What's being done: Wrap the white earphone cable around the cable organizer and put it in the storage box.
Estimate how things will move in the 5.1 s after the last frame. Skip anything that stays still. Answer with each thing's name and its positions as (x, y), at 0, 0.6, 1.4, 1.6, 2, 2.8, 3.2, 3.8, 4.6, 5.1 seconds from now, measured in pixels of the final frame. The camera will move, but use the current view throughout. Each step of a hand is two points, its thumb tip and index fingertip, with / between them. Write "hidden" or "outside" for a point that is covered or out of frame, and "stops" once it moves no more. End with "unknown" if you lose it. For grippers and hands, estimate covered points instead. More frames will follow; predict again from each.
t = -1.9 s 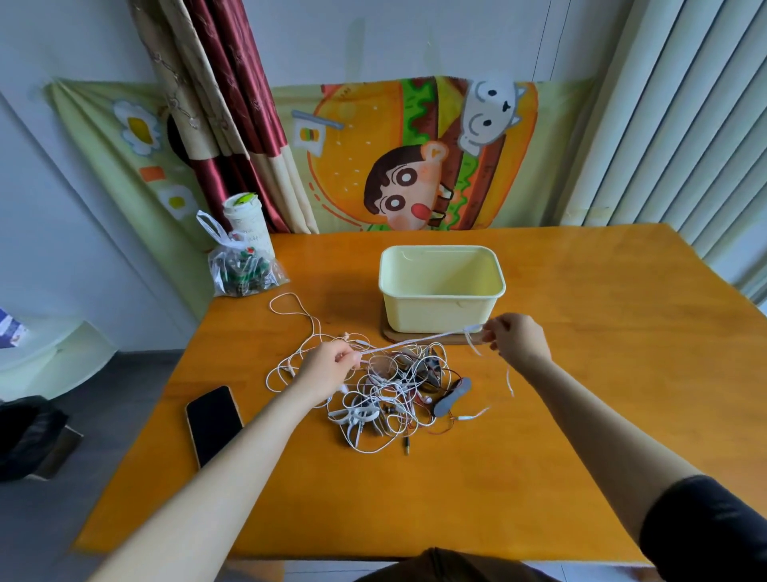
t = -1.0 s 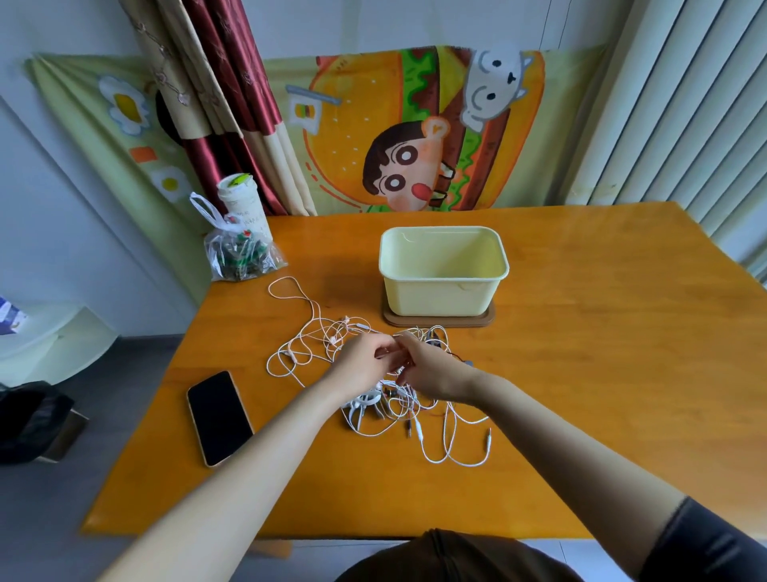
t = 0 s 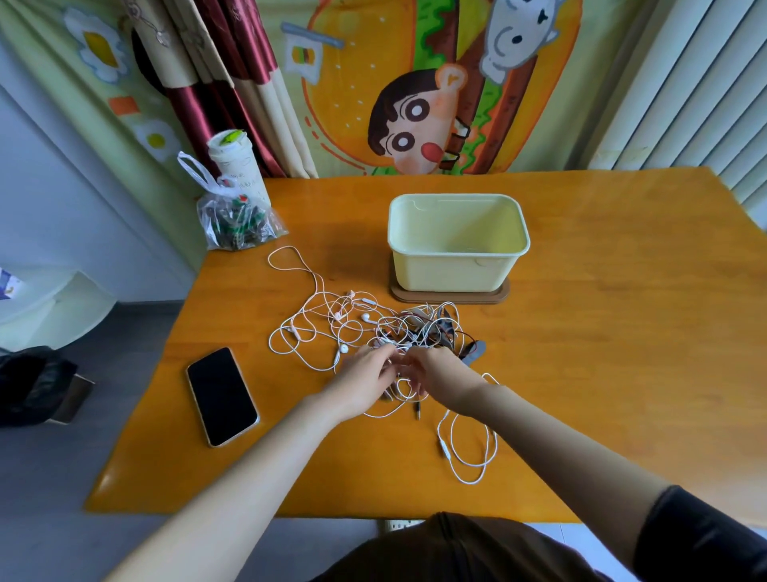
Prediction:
white earphone cable: (461, 432) (472, 431) (477, 421) (468, 417) stops
white cable organizer: hidden (375, 386) (391, 344) (402, 351) (412, 349) (413, 322) (409, 319) (412, 315) (407, 296) (405, 300)
left hand: (397, 362)/(400, 358) (369, 387)/(369, 374) (396, 330)/(391, 333) (408, 332)/(408, 339) (419, 328)/(427, 333) (419, 319)/(424, 314) (408, 307)/(416, 310) (405, 301)/(417, 309) (397, 290)/(406, 293) (392, 296)/(404, 293)
right hand: (405, 367)/(402, 368) (422, 359)/(434, 373) (442, 324)/(440, 334) (419, 305)/(413, 313) (419, 314)/(414, 321) (427, 313)/(427, 319) (420, 315)/(421, 323) (417, 308)/(415, 316) (409, 294)/(414, 302) (410, 302)/(415, 309)

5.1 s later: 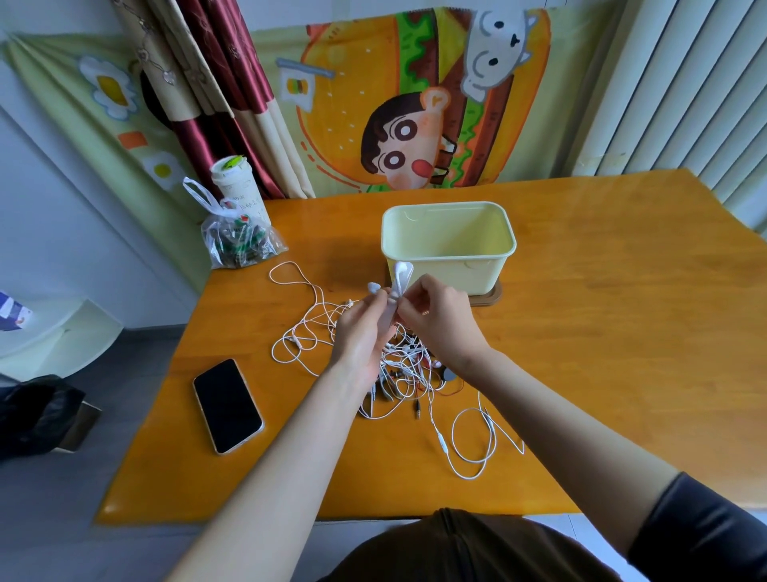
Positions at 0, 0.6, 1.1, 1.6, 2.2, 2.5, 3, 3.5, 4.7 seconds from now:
white earphone cable: (463, 410) (461, 409) (460, 408) (460, 407) (460, 408) (460, 408) (458, 408) (458, 408) (455, 394)
white cable organizer: (395, 295) (397, 300) (399, 295) (397, 299) (393, 299) (396, 299) (395, 307) (392, 304) (394, 334)
left hand: (385, 294)/(396, 291) (398, 298)/(402, 292) (402, 298)/(408, 291) (391, 285)/(401, 294) (394, 289)/(399, 290) (391, 292)/(401, 294) (399, 297)/(407, 303) (393, 299)/(387, 296) (402, 330)/(400, 325)
right hand: (401, 298)/(406, 305) (403, 295)/(403, 294) (405, 294)/(398, 292) (402, 291)/(395, 290) (403, 294)/(401, 293) (402, 289)/(407, 287) (402, 298)/(404, 298) (403, 294)/(406, 287) (415, 310)/(409, 303)

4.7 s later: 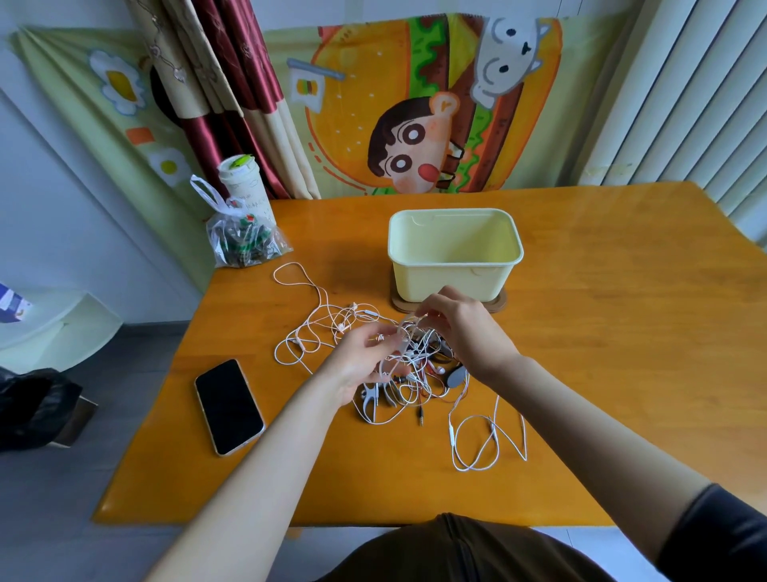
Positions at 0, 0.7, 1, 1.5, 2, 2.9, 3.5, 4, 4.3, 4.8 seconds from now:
white earphone cable: (461, 402) (452, 400) (445, 396) (438, 396) (433, 396) (435, 372) (446, 373) (446, 373) (407, 341) (400, 341)
white cable organizer: (400, 340) (402, 330) (403, 309) (393, 304) (379, 298) (393, 296) (389, 321) (398, 323) (384, 295) (374, 295)
left hand: (409, 336)/(406, 330) (401, 324)/(405, 318) (399, 305)/(405, 301) (387, 299)/(398, 296) (373, 291)/(374, 289) (387, 292)/(394, 287) (391, 315)/(392, 307) (398, 320)/(405, 310) (377, 293)/(388, 286) (367, 293)/(378, 287)
right hand: (423, 316)/(417, 308) (425, 301)/(422, 299) (418, 304)/(417, 310) (408, 320)/(407, 329) (394, 328)/(390, 339) (407, 308)/(410, 333) (417, 296)/(414, 309) (419, 290)/(419, 303) (409, 305)/(403, 328) (396, 327)/(394, 349)

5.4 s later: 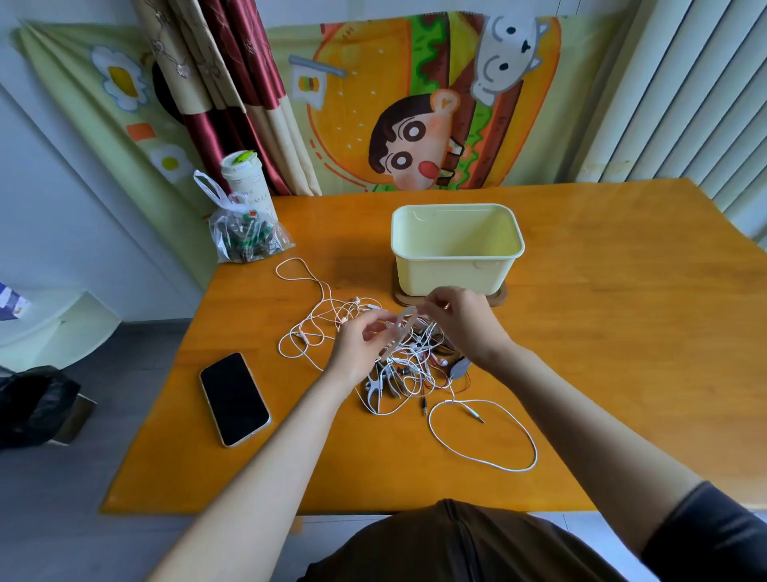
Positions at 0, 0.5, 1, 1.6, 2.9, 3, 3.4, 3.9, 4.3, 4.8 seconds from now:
white earphone cable: (437, 366) (447, 361) (429, 343) (442, 359) (418, 327) (415, 328) (410, 326) (425, 348) (439, 347) (440, 345)
white cable organizer: (399, 329) (416, 327) (387, 297) (414, 334) (398, 285) (395, 286) (386, 287) (397, 312) (411, 318) (411, 319)
left hand: (398, 326)/(400, 318) (413, 324)/(420, 311) (384, 296)/(385, 288) (413, 330)/(418, 320) (391, 286)/(400, 276) (387, 285)/(397, 277) (378, 282)/(385, 281) (396, 309)/(397, 301) (407, 314)/(414, 303) (406, 317)/(416, 304)
right hand: (420, 302)/(422, 314) (436, 291)/(435, 302) (445, 302)/(443, 313) (431, 302)/(433, 302) (417, 301)/(417, 322) (417, 302)/(414, 325) (412, 312)/(405, 327) (412, 303)/(417, 318) (430, 290)/(428, 295) (431, 288)/(429, 304)

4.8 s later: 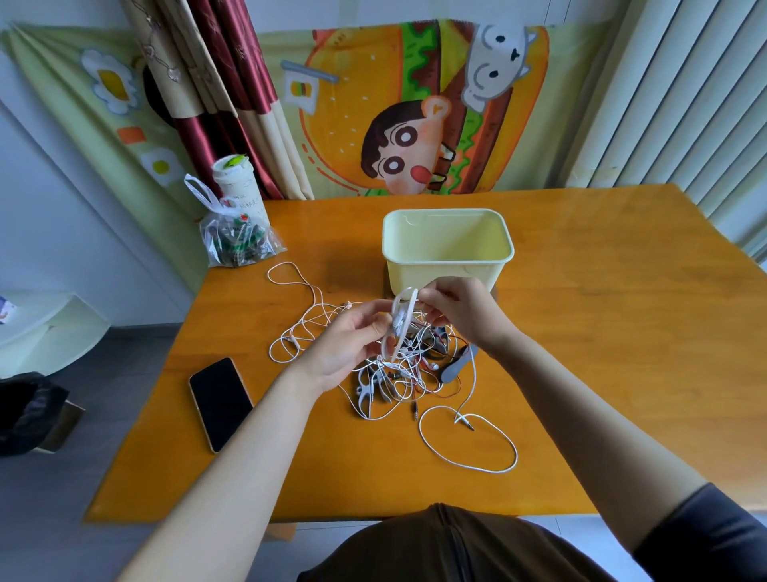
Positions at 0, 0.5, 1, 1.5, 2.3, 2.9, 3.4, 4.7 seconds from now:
white earphone cable: (429, 348) (396, 322) (405, 338) (422, 335) (390, 322) (415, 329) (387, 311) (387, 298)
white cable organizer: (400, 323) (374, 282) (379, 317) (409, 325) (377, 301) (404, 321) (374, 286) (385, 290)
left hand: (395, 320)/(405, 308) (370, 281)/(375, 277) (377, 312)/(377, 306) (403, 326)/(408, 314) (377, 305)/(374, 295) (398, 322)/(406, 311) (367, 287)/(374, 280) (378, 291)/(386, 281)
right hand: (420, 291)/(418, 307) (397, 320)/(394, 335) (403, 299)/(403, 313) (424, 282)/(424, 291) (397, 321)/(392, 338) (418, 289)/(421, 305) (397, 321)/(392, 343) (401, 311)/(402, 337)

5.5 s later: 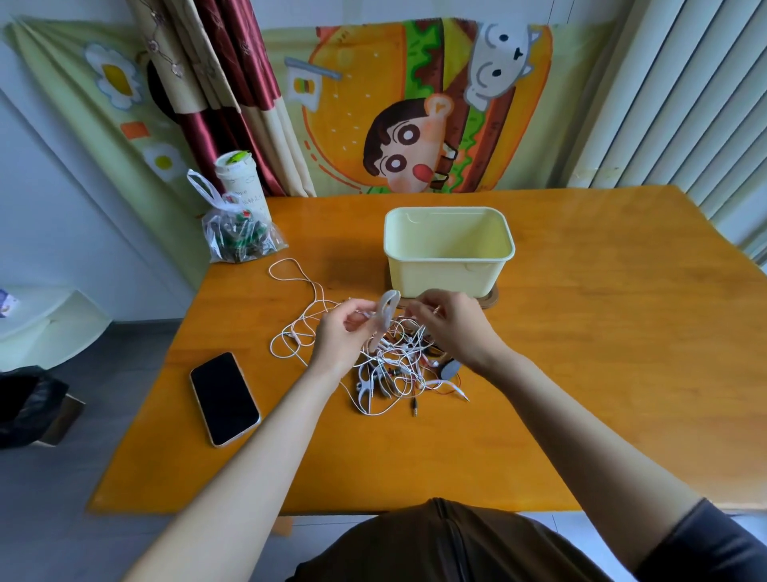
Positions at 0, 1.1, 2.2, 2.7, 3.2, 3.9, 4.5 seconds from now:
white earphone cable: (388, 318) (380, 299) (409, 321) (417, 323) (406, 305) (381, 292) (412, 323)
white cable organizer: (383, 317) (377, 289) (403, 323) (414, 324) (405, 305) (380, 289) (410, 324)
left hand: (386, 315)/(384, 307) (371, 290)/(378, 284) (399, 325)/(402, 313) (410, 326)/(414, 317) (397, 308)/(403, 295) (376, 290)/(378, 285) (402, 327)/(407, 314)
right hand: (411, 301)/(408, 316) (400, 323)/(393, 343) (426, 285)/(420, 299) (428, 284)/(423, 297) (417, 296)/(420, 324) (404, 320)/(396, 342) (431, 293)/(425, 308)

